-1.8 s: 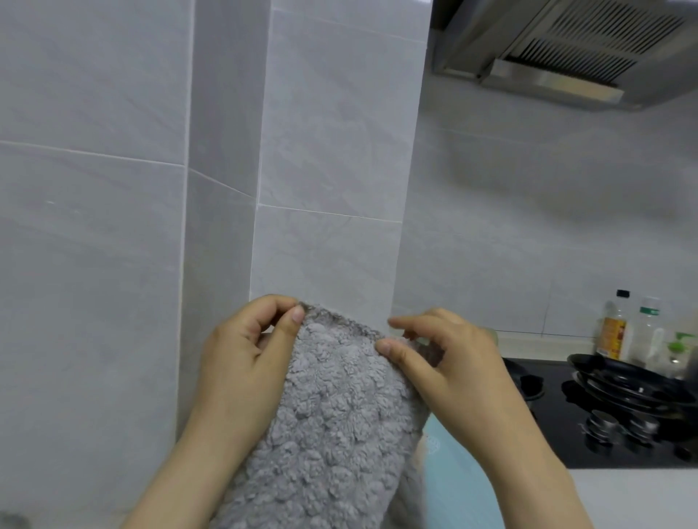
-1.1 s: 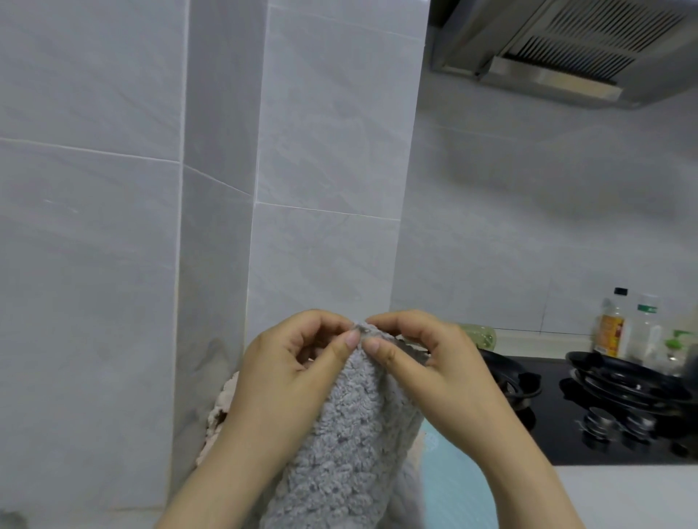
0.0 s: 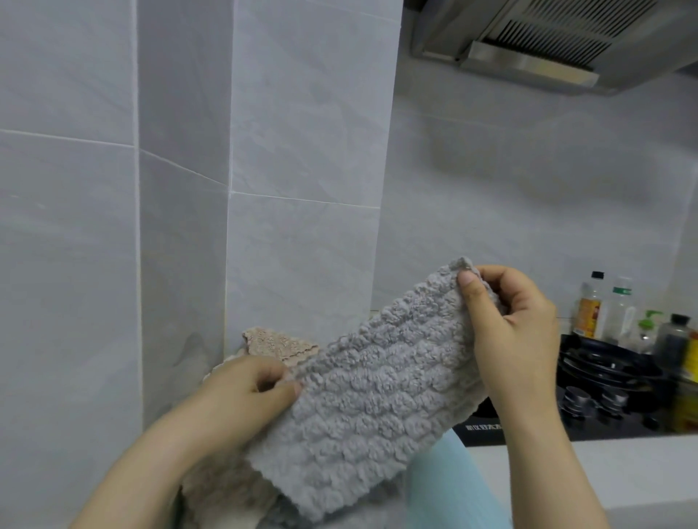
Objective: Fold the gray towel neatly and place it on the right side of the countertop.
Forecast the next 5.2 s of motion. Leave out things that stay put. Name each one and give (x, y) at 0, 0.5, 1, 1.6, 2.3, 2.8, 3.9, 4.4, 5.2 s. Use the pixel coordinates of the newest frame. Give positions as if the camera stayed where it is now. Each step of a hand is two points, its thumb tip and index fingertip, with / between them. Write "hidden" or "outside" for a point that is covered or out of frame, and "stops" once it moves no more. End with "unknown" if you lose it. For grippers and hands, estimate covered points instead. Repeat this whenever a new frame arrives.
gray textured towel: (376, 393) (360, 386) (359, 395) (374, 395) (368, 422) (370, 459) (371, 463) (350, 392) (323, 415)
left hand: (304, 376)/(267, 401) (291, 346)/(270, 348) (288, 340)/(273, 336) (310, 423)/(283, 422) (285, 433)/(260, 449) (278, 455)/(270, 433) (288, 424)/(268, 438) (263, 336)/(251, 364) (311, 344)/(300, 333)
right hand: (467, 271)/(462, 285) (469, 295)/(464, 307) (446, 306)/(440, 317) (444, 315)/(439, 318) (445, 317)/(441, 321) (431, 315)/(427, 322) (440, 328)/(436, 337) (455, 321)/(452, 328) (338, 337)/(346, 344)

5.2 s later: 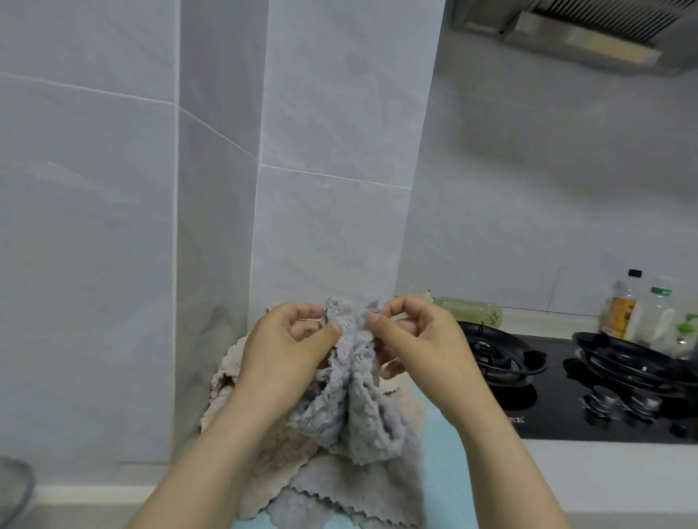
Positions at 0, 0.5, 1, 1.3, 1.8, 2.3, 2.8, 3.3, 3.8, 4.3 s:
gray textured towel: (349, 393) (343, 390) (350, 391) (358, 400) (347, 401) (369, 369) (575, 231) outside outside outside
left hand: (339, 321)/(328, 310) (343, 324)/(344, 318) (342, 321)/(345, 319) (357, 337)/(345, 317) (304, 323)/(307, 320) (322, 299)/(321, 288) (525, 102)/(549, 93) outside outside outside
right hand: (368, 317)/(376, 325) (358, 328)/(365, 302) (358, 324)/(380, 333) (357, 320)/(375, 330) (367, 317)/(380, 330) (400, 301)/(387, 305) (663, 97)/(619, 148) outside outside outside

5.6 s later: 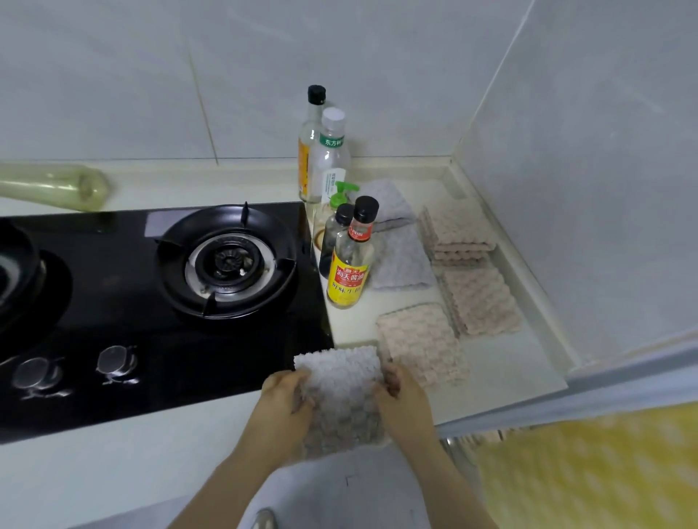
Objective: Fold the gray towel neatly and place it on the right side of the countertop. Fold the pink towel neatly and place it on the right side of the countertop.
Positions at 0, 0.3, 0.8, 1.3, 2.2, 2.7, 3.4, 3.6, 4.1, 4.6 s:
gray textured towel: (340, 399) (344, 402) (334, 377) (334, 377) hidden hidden hidden hidden hidden hidden
left hand: (306, 398)/(309, 370) (313, 388)/(315, 361) (115, 511)/(109, 455) unknown
right hand: (378, 385)/(381, 364) (379, 374)/(377, 354) (216, 423)/(211, 385) unknown

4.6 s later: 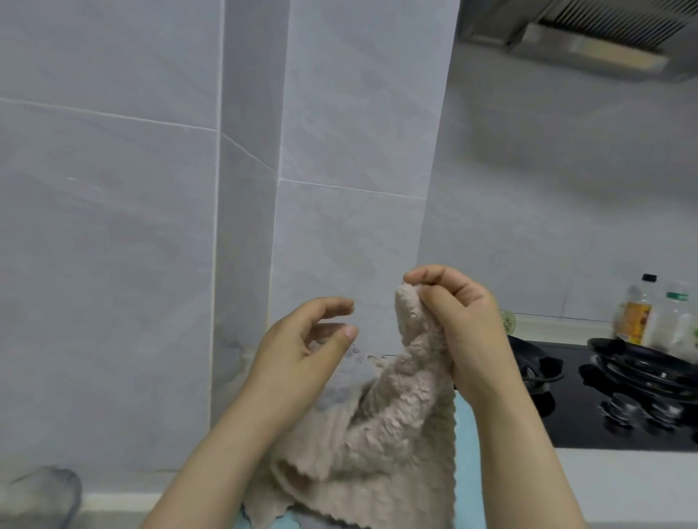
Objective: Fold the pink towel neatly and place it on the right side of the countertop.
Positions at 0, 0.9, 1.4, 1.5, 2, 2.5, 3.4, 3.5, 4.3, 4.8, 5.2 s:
pink textured towel: (387, 425) (404, 415) (388, 417) (387, 413) (363, 436) (358, 445) (357, 441) (360, 443) (357, 434) (332, 416) (338, 418)
left hand: (353, 325)/(357, 302) (391, 342)/(370, 345) (340, 329)/(309, 356) (332, 317)/(324, 344) (337, 324)/(331, 303) (345, 332)/(358, 323) (349, 313)/(359, 308) (349, 314)/(359, 305) (329, 297)/(339, 302) (298, 284)/(310, 291) (290, 291)/(301, 296)
right hand: (416, 289)/(404, 284) (463, 259)/(452, 246) (465, 271)/(469, 260) (464, 273)/(472, 266) (387, 306)/(376, 295) (359, 333)/(353, 312) (353, 304)/(362, 316) (354, 301)/(363, 314) (362, 308)/(372, 327) (356, 324)/(371, 321) (375, 306)/(401, 318)

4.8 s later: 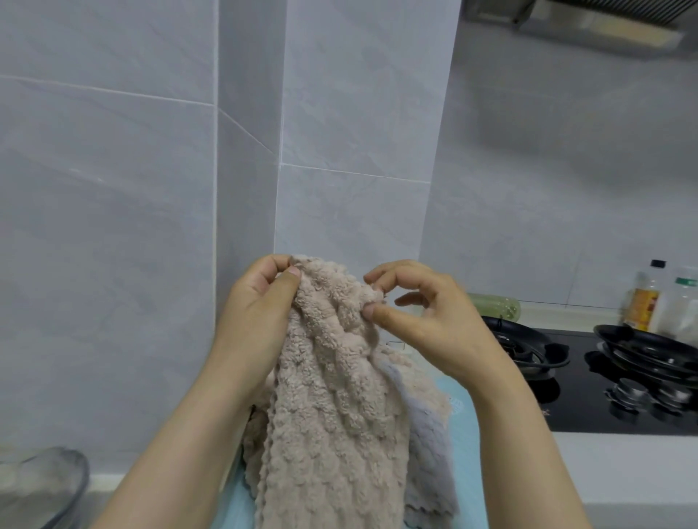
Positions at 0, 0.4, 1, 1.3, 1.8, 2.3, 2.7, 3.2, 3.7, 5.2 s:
pink textured towel: (336, 398) (343, 399) (340, 397) (338, 403) (343, 406) (391, 388) (413, 377) (402, 348) (388, 363) (339, 374)
left hand: (300, 266)/(313, 274) (292, 273)/(304, 279) (311, 269)/(320, 267) (334, 281)/(333, 278) (353, 285)/(350, 280) (387, 334)/(359, 360) (356, 365)/(339, 381) (320, 303)/(310, 302) (319, 295)/(316, 327) (358, 307)/(344, 297)
right hand: (359, 306)/(375, 303) (379, 287)/(406, 300) (387, 293)/(405, 287) (359, 288)/(352, 257) (362, 286)/(362, 290) (438, 239)/(438, 253) (494, 236)/(489, 248) (525, 260)/(517, 270) (479, 283)/(482, 303) (345, 301)/(361, 308)

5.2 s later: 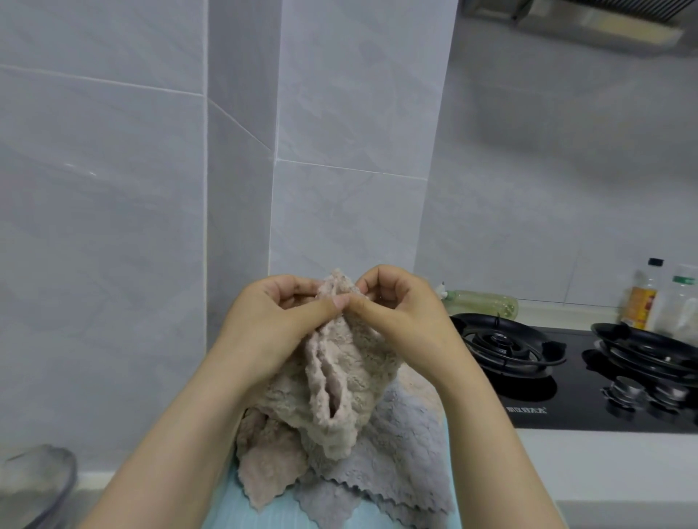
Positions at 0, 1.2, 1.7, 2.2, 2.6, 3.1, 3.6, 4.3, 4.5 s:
pink textured towel: (333, 371) (318, 328) (332, 321) (474, 166) outside outside outside outside outside
left hand: (352, 303)/(339, 293) (294, 275)/(313, 273) (276, 280)/(278, 293) (395, 118)/(380, 120) outside outside outside outside outside
right hand: (339, 297)/(355, 304) (342, 296)/(352, 305) (373, 267)/(366, 307) (541, 121)/(534, 173) outside outside outside outside outside

